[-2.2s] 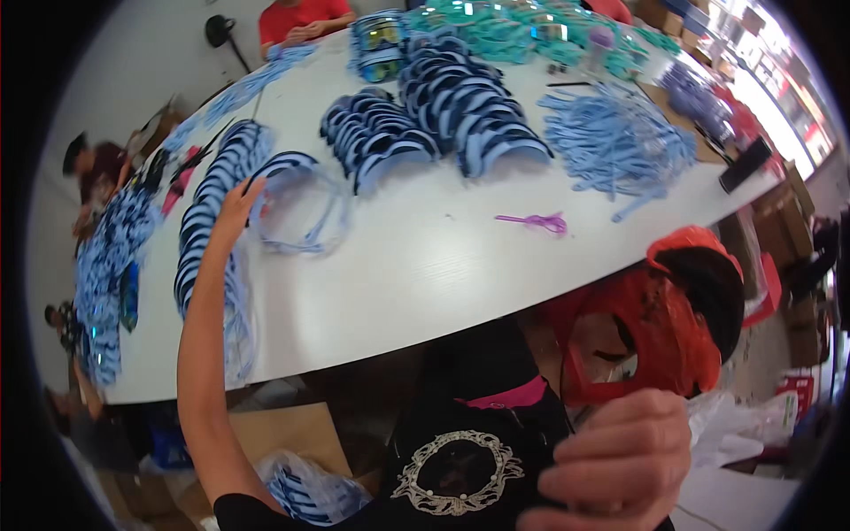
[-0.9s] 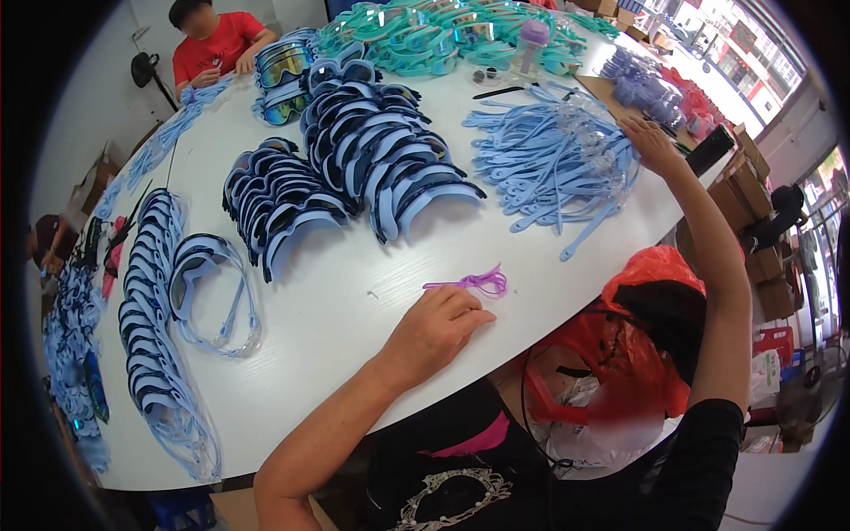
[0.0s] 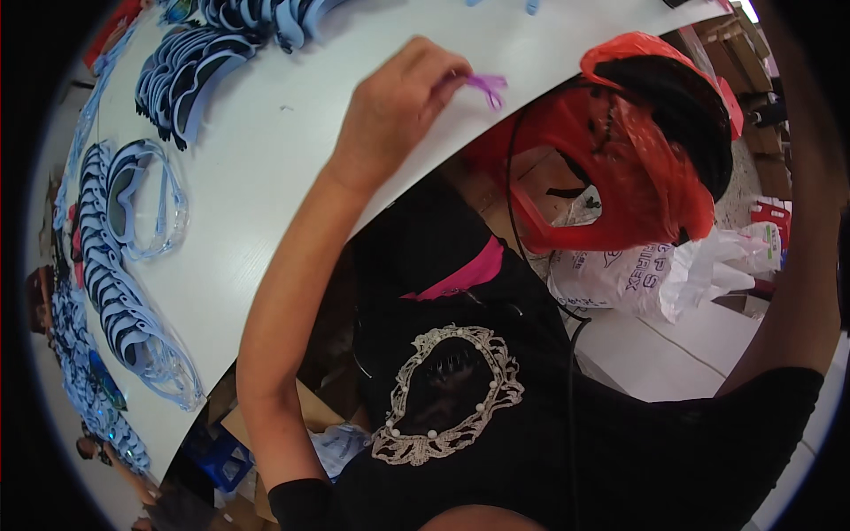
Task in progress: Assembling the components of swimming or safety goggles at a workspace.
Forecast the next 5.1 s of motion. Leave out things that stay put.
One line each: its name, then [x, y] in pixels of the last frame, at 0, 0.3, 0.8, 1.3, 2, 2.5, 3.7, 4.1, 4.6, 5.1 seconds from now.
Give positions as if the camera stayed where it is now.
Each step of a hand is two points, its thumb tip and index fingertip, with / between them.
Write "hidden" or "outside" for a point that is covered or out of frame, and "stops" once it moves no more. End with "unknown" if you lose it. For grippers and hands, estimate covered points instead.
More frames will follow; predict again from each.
purple string tie: [486, 86] [537, 226] hidden hidden hidden hidden hidden hidden hidden hidden
bundle of light blue straps: hidden hidden hidden outside [331, 96] [313, 100] [278, 102] [310, 100] [291, 69] [269, 100]
purple string tie: hidden hidden hidden hidden hidden outside outside outside [437, 9] [425, 19]
left hand: [460, 90]/[457, 77] [508, 216]/[518, 205] [547, 197]/[582, 178] [583, 146]/[565, 15] [517, 110]/outside [443, 7]/outside outside outside [427, 28]/[412, 2] [414, 20]/outside

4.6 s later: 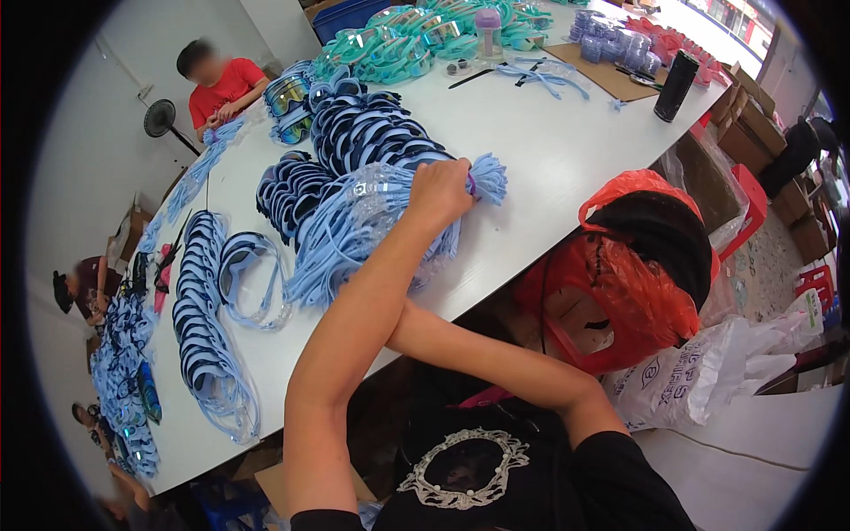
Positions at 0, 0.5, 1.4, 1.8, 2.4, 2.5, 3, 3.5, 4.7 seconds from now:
bundle of light blue straps: [372, 223] [362, 246] [370, 239] [365, 246] [354, 246] [354, 248] [356, 247] [355, 252] [352, 255]
purple string tie: [471, 183] [462, 196] [460, 206] [455, 219] [450, 212] [452, 213] [449, 224] [432, 210] [494, 208]
left hand: [465, 200]/[454, 178] [456, 194]/[454, 155] [456, 205]/[458, 149] [450, 212]/[453, 159] [442, 214]/[446, 167] [440, 214]/[447, 169] [444, 223]/[455, 189] [448, 216]/[448, 193] [424, 225]/[420, 195]
right hand: [352, 317]/[346, 307] [461, 187]/[462, 180] [455, 186]/[462, 191] [454, 200]/[467, 206] [448, 172]/[449, 190] [444, 178]/[447, 195] [457, 226]/[483, 221] [459, 254]/[475, 250] [530, 154]/[521, 169]

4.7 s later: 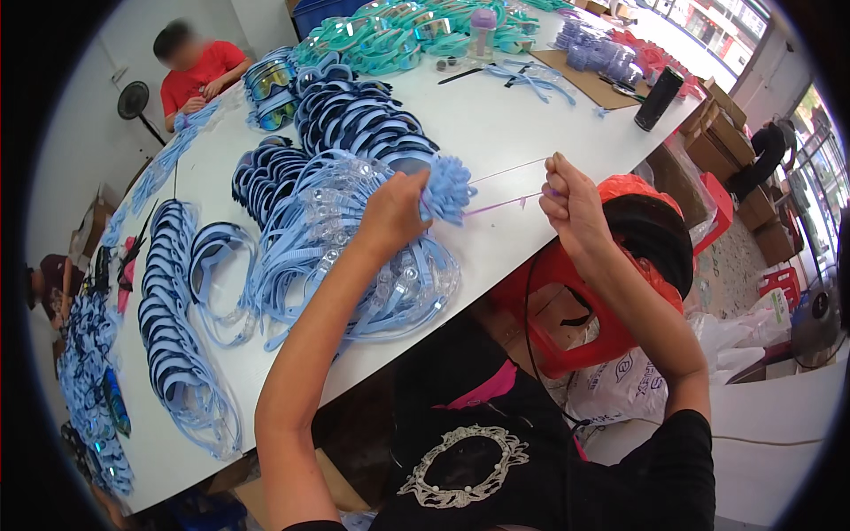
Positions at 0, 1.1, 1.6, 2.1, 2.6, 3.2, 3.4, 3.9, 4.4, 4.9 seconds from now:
bundle of light blue straps: [348, 239] [374, 256] [341, 220] [348, 212] [374, 197] [352, 220] stops
left hand: [429, 213]/[429, 181] [429, 185]/[435, 167] [447, 181]/[444, 164] [445, 164]/[444, 150] [464, 164]/[466, 132] [314, 319]/[316, 304] [252, 304]/[253, 289] [265, 219]/[272, 203] [291, 209]/[278, 175] [267, 245]/[257, 206]
right hand: [552, 153]/[541, 166] [488, 333]/[491, 300] [409, 275]/[411, 238] [428, 290]/[427, 258] [379, 284]/[364, 267] [393, 273]/[375, 265] [399, 304]/[377, 296] [386, 310]/[373, 307] [385, 306]/[372, 304] [329, 192]/[312, 173]

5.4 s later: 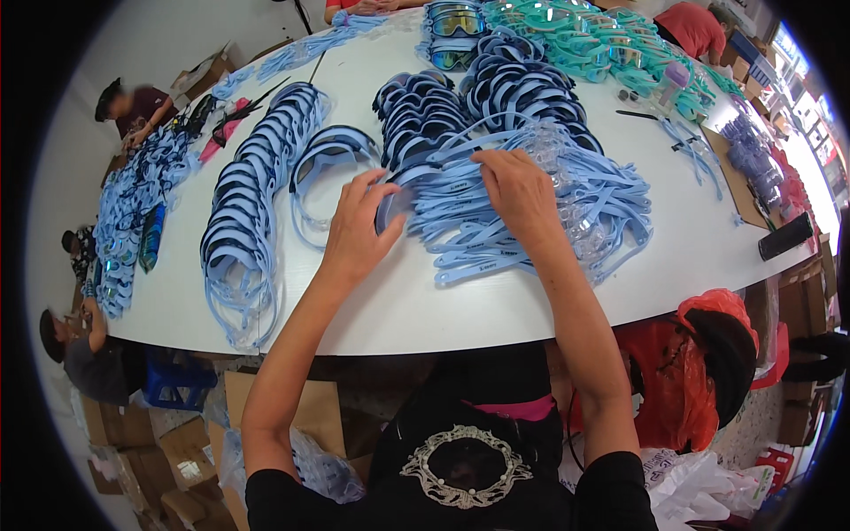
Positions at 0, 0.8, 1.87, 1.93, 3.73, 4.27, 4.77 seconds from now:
blue and black goggle frame: [402, 186] [397, 227] [388, 249] [385, 254] [391, 246] [405, 252] [400, 269]
light blue goggle strap: hidden [467, 144] [434, 226] [431, 229] [384, 189] [388, 192] [408, 242]
left hand: [391, 213]/[393, 182] [441, 176]/[427, 164] [418, 249]/[411, 234] [417, 252]/[411, 237] [370, 235]/[372, 225] [383, 232]/[377, 231] [367, 231]/[377, 229]
right hand: [487, 165]/[481, 157] [473, 144]/[470, 133] [435, 231]/[437, 223] [432, 234]/[433, 225] [387, 239]/[401, 233] [392, 238]/[410, 235] [375, 218]/[392, 224]

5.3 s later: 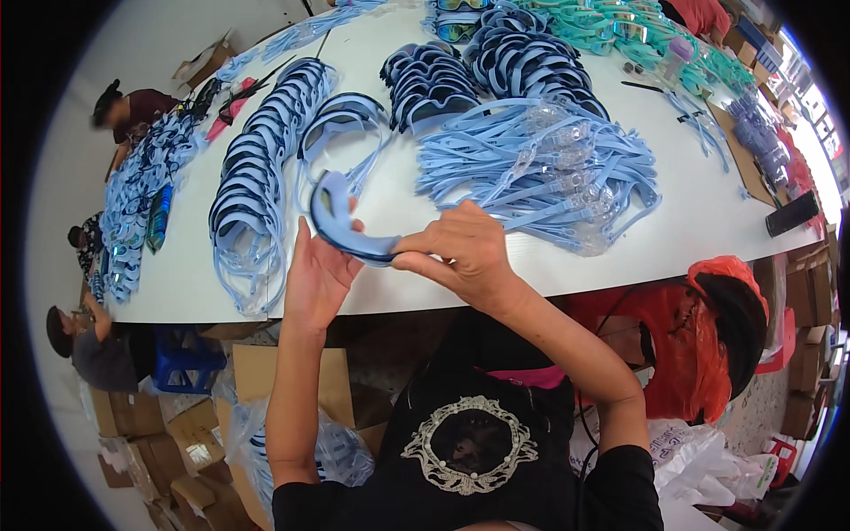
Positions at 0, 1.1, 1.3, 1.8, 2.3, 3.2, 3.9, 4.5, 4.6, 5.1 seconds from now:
blue and black goggle frame: [339, 234] [269, 248] [323, 244] [430, 236] [457, 240] [493, 191] [352, 134] [330, 137] stops
light blue goggle strap: [445, 255] [449, 177] [483, 182] [542, 214] [491, 228] [503, 255] [338, 216] [338, 226] [338, 228] [338, 236]
blue and black goggle frame: [442, 110] [442, 110] [442, 110] [442, 110] [442, 110] [442, 110] [442, 110] [442, 108] [444, 108] [401, 173]
left hand: [306, 218]/[344, 199] [220, 235]/[228, 223] [271, 215]/[281, 210] [432, 246]/[438, 231] [471, 249]/[476, 233] [489, 243]/[457, 169] [362, 121]/[369, 102] [475, 123]/[468, 115] [479, 128]/[471, 114] [445, 162]/[438, 127]
right hand: [397, 261]/[407, 250] [580, 141]/[584, 136] [635, 132]/[625, 129] [643, 162]/[635, 167] [493, 228]/[504, 224] [548, 141]/[543, 163] [514, 207]/[508, 196] [480, 178]/[485, 168] [480, 176]/[483, 167] [483, 159]/[486, 154]

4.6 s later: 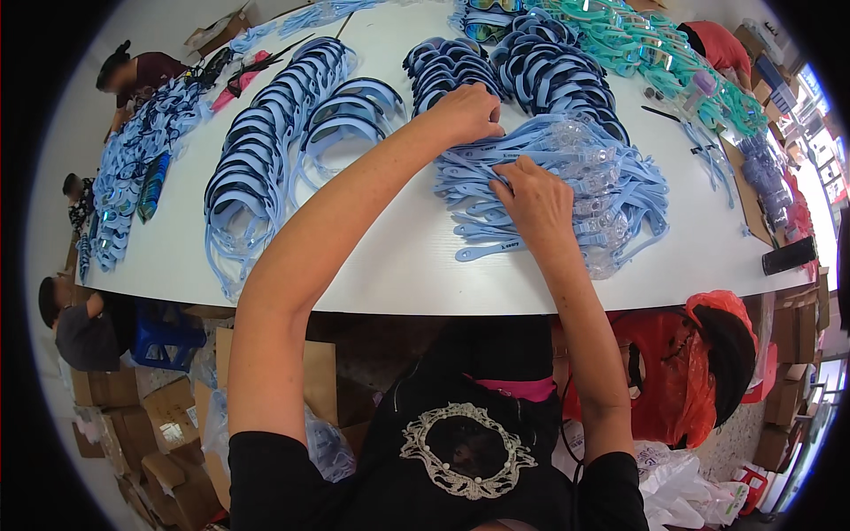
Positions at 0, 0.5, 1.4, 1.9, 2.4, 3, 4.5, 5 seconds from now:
blue and black goggle frame: [467, 109] [419, 170] [455, 180] [438, 209] [470, 207] [422, 155] [473, 231] [440, 229]
light blue goggle strap: hidden [504, 158] [460, 155] [440, 148] [465, 137] [472, 108] [494, 200] [479, 222]
left hand: [500, 134]/[492, 118] [464, 164]/[459, 127] [417, 176]/[426, 154] [432, 157]/[424, 167] [460, 158]/[446, 167] [399, 119]/[388, 112] [461, 243]/[472, 231] [433, 248]/[452, 224]
right hand: [497, 183]/[501, 174] [505, 167]/[508, 162] [452, 183]/[459, 177] [443, 167]/[447, 164] [473, 137]/[475, 151] [709, 421]/[716, 417] [648, 433]/[657, 424] [474, 258]/[477, 226]

